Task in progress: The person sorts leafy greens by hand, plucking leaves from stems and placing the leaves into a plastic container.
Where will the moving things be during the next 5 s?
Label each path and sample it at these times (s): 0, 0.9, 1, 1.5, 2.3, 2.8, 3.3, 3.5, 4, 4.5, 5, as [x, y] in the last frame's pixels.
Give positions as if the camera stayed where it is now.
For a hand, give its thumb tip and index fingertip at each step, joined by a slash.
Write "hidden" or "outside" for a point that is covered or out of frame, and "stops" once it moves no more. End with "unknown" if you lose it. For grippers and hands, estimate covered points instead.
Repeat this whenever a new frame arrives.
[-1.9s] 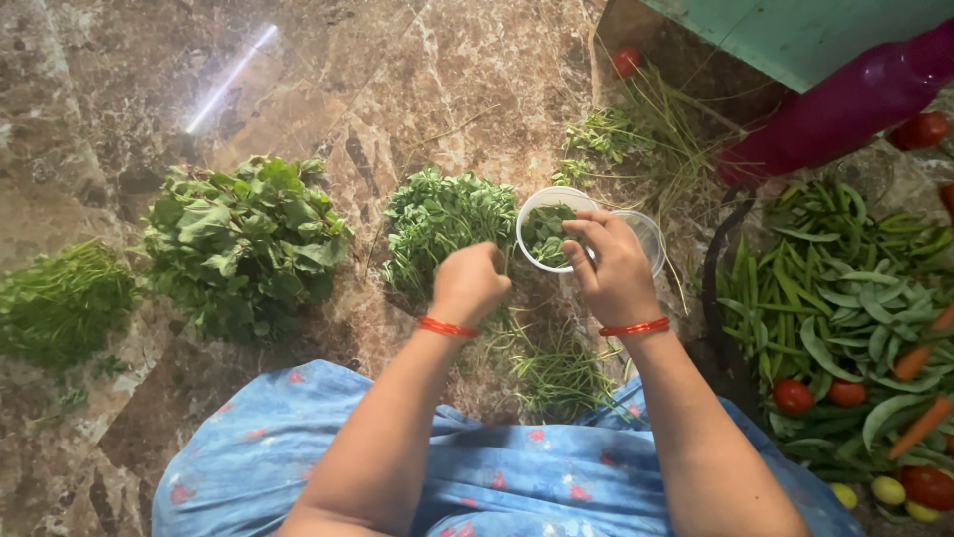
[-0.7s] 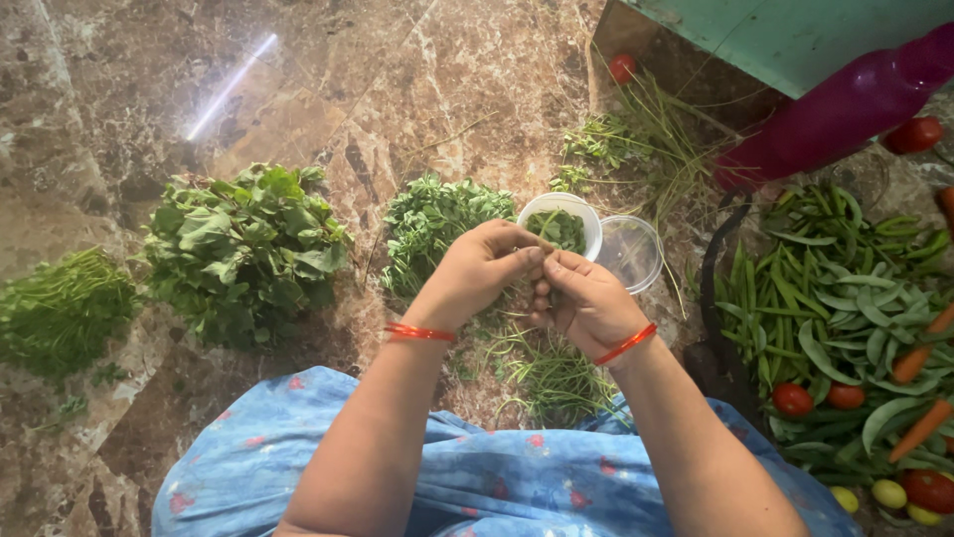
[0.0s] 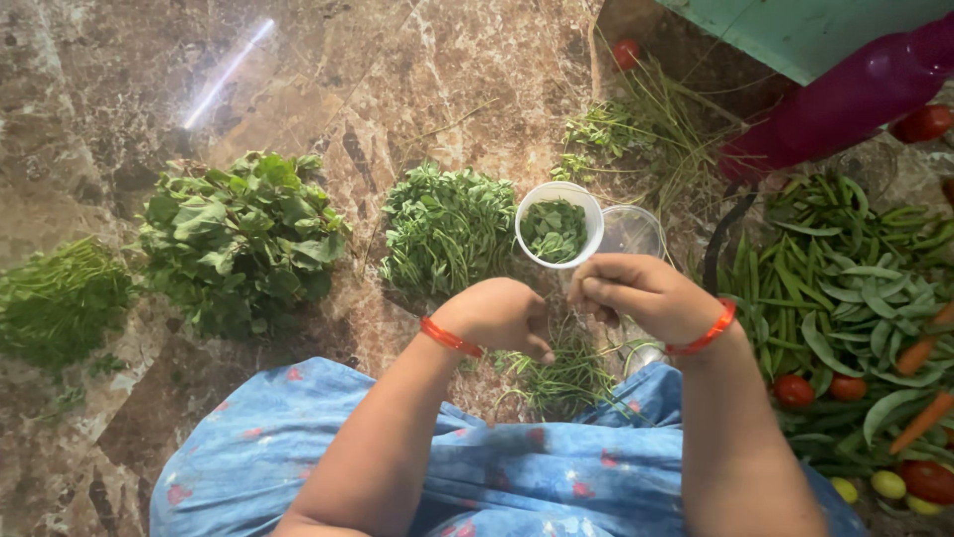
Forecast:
leafy green sprig: hidden hidden hidden hidden [554, 264] [551, 246] [548, 257] [552, 235] [574, 329] hidden hidden
left hand: [543, 362]/[540, 344] [573, 314]/[549, 312] [559, 350]/[526, 338] [476, 296]/[476, 298] [536, 295]/[535, 288] [549, 264]/[541, 253] [550, 235]/[550, 216] [548, 235]/[553, 222] [557, 322]/[556, 318] [485, 313]/[484, 314] [448, 268]/[447, 260]
right hand: [590, 289]/[578, 301] [622, 235]/[599, 239] [608, 221]/[599, 204] [593, 228]/[590, 209] [590, 231]/[578, 223] [560, 242]/[550, 240] [562, 247]/[538, 236] [560, 243]/[543, 249] [618, 221]/[610, 221] [565, 265]/[566, 255] [466, 375]/[451, 345]

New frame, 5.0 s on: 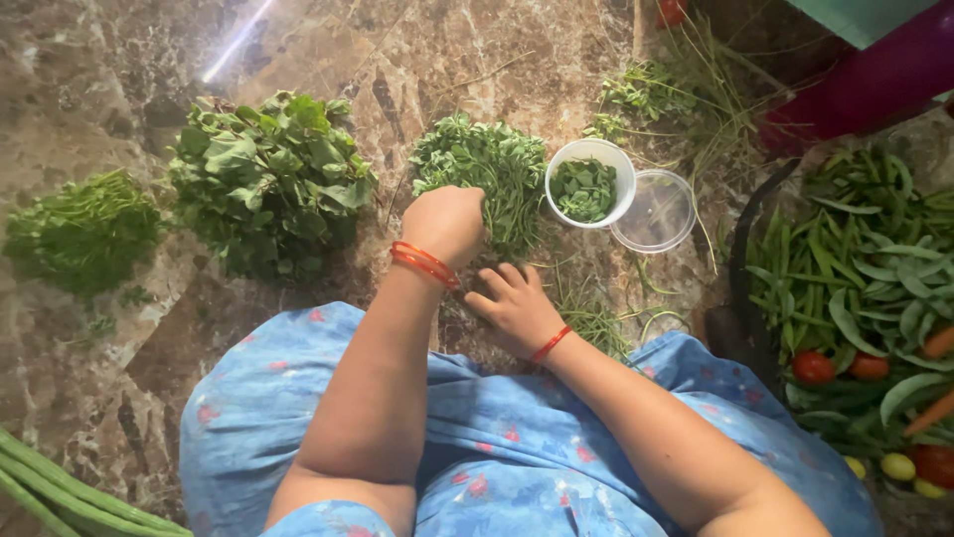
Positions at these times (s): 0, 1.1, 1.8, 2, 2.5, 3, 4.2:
leafy green sprig: hidden hidden hidden [502, 187] [556, 209] [578, 194] [604, 199]
left hand: [473, 219]/[471, 212] [478, 192]/[473, 186] [467, 185]/[472, 182] [481, 175]/[484, 170] [540, 201]/[538, 198] [562, 218]/[562, 209] [589, 218]/[603, 187]
right hand: [484, 328]/[471, 297] [559, 273]/[552, 263] [494, 235]/[509, 224] [515, 213]/[528, 206] [562, 227]/[560, 223] [603, 289]/[598, 274] [655, 210]/[639, 212]

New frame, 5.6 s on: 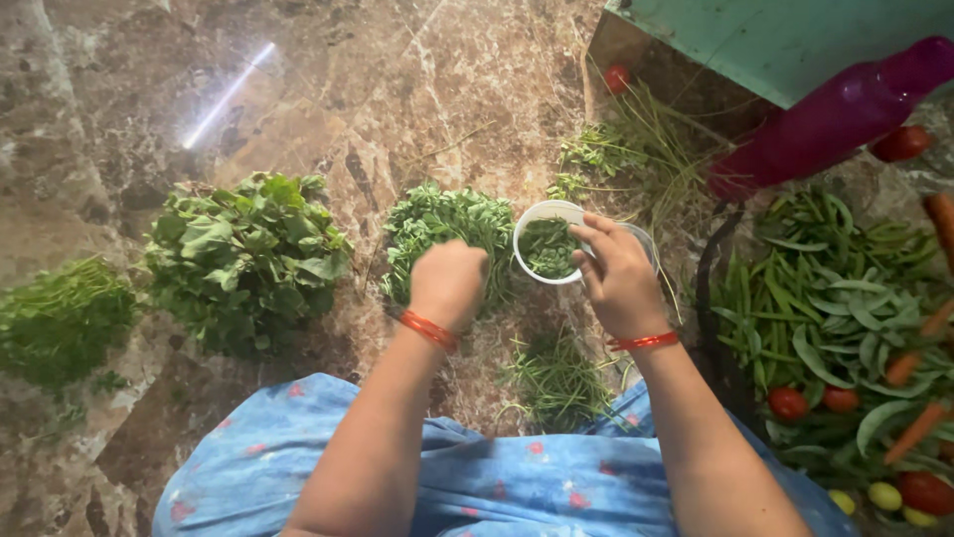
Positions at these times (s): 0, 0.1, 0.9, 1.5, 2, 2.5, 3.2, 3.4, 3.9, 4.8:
leafy green sprig: hidden hidden hidden hidden hidden [481, 258] [460, 225] [468, 221] [552, 250] [542, 285]
left hand: [477, 281]/[477, 283] [485, 262]/[484, 269] [486, 286]/[488, 288] [484, 267]/[497, 272] [477, 274]/[478, 278] [477, 261]/[475, 257] [462, 218]/[462, 185] [452, 201]/[452, 179] [544, 261]/[546, 238] [546, 256]/[543, 251]
right hand: [576, 257]/[576, 229] [575, 260]/[572, 237] [570, 263]/[569, 248] [567, 264]/[567, 248] [567, 262]/[568, 248] [566, 266]/[565, 250] [565, 268]/[566, 252] [564, 268]/[565, 252] [575, 259]/[560, 243] [564, 279]/[563, 271]

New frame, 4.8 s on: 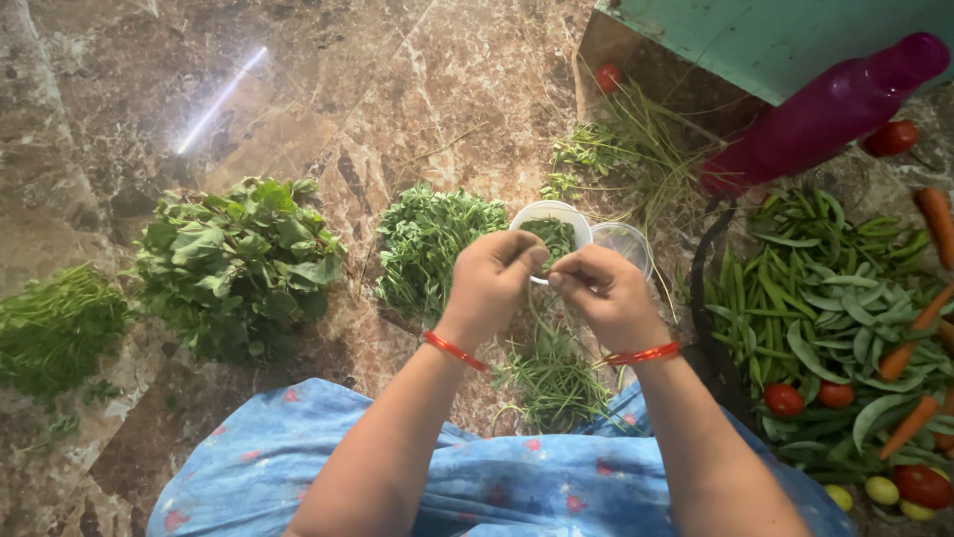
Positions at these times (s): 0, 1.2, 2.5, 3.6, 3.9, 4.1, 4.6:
leafy green sprig: [537, 286] [530, 254] hidden hidden hidden hidden hidden
leafy green sprig: hidden hidden hidden [543, 263] [553, 308] [549, 308] [551, 294]
left hand: [539, 257]/[537, 252] [536, 248]/[538, 253] [544, 335]/[550, 336] [539, 262]/[538, 254] [543, 267]/[548, 251] [535, 253]/[536, 233] [544, 262]/[547, 244]
right hand: [558, 280]/[557, 271] [550, 295]/[549, 314] [586, 246]/[583, 233] [546, 279]/[541, 275] [560, 286]/[555, 286] [562, 280]/[551, 282] [556, 277]/[542, 289]

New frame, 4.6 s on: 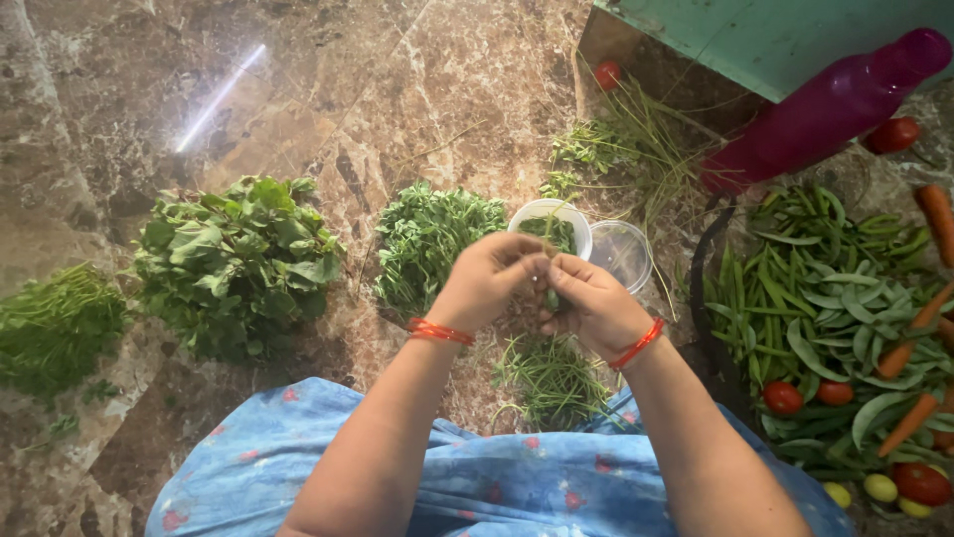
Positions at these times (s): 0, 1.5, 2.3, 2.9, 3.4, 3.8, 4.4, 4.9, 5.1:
leafy green sprig: hidden hidden [527, 269] [541, 280] [547, 295] [545, 306] [531, 305] [543, 283] [536, 271]
left hand: [540, 254]/[543, 237] [483, 281]/[482, 282] [523, 253]/[529, 244] [522, 265]/[525, 252] [529, 272]/[533, 265] [530, 280]/[537, 268] [523, 282]/[529, 274] [518, 247]/[521, 242] [508, 236]/[512, 232]
right hand: [552, 269]/[538, 281] [562, 252]/[557, 237] [540, 272]/[532, 253] [551, 277]/[539, 276] [555, 271]/[533, 270] [549, 278]/[531, 271] [543, 284]/[543, 281] [566, 257]/[544, 257] [555, 264]/[541, 265]

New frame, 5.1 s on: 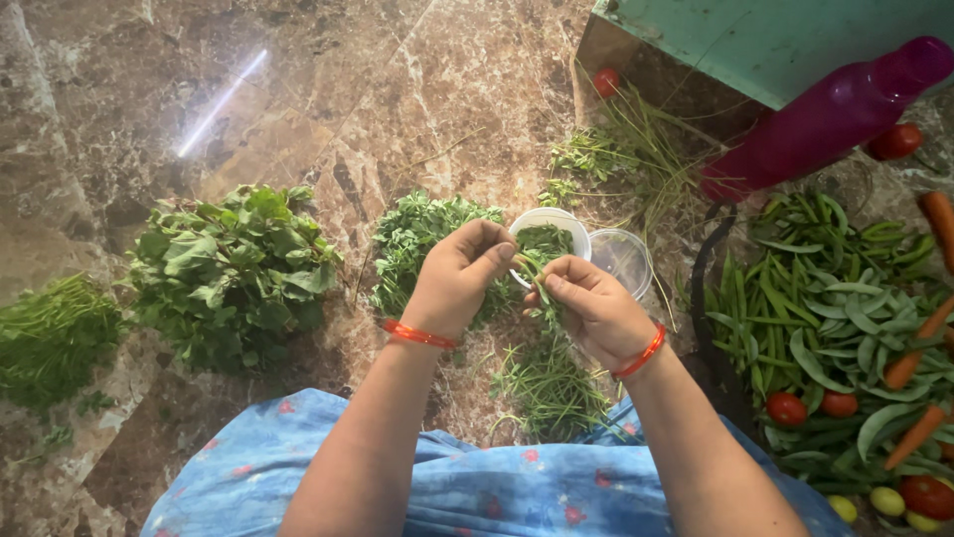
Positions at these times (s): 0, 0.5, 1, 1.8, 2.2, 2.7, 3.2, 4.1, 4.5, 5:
leafy green sprig: [537, 283] [537, 296] [540, 293] [529, 290] [525, 285] [535, 285] [537, 300] [539, 285] [510, 288] [530, 266]
left hand: [509, 248]/[513, 244] [508, 256]/[512, 252] [508, 253]/[508, 252] [512, 251]/[510, 249] [501, 244]/[500, 246] [509, 252]/[504, 253] [517, 258]/[513, 255] [527, 273]/[526, 266] [492, 242]/[490, 244] [508, 244]/[505, 240]
right hand: [556, 276]/[542, 277] [567, 270]/[550, 280] [554, 291]/[544, 284] [555, 294]/[545, 288] [560, 306]/[540, 303] [540, 295]/[525, 285] [541, 296]/[530, 294] [541, 290]/[537, 287] [554, 276]/[545, 281] [540, 296]/[524, 297]

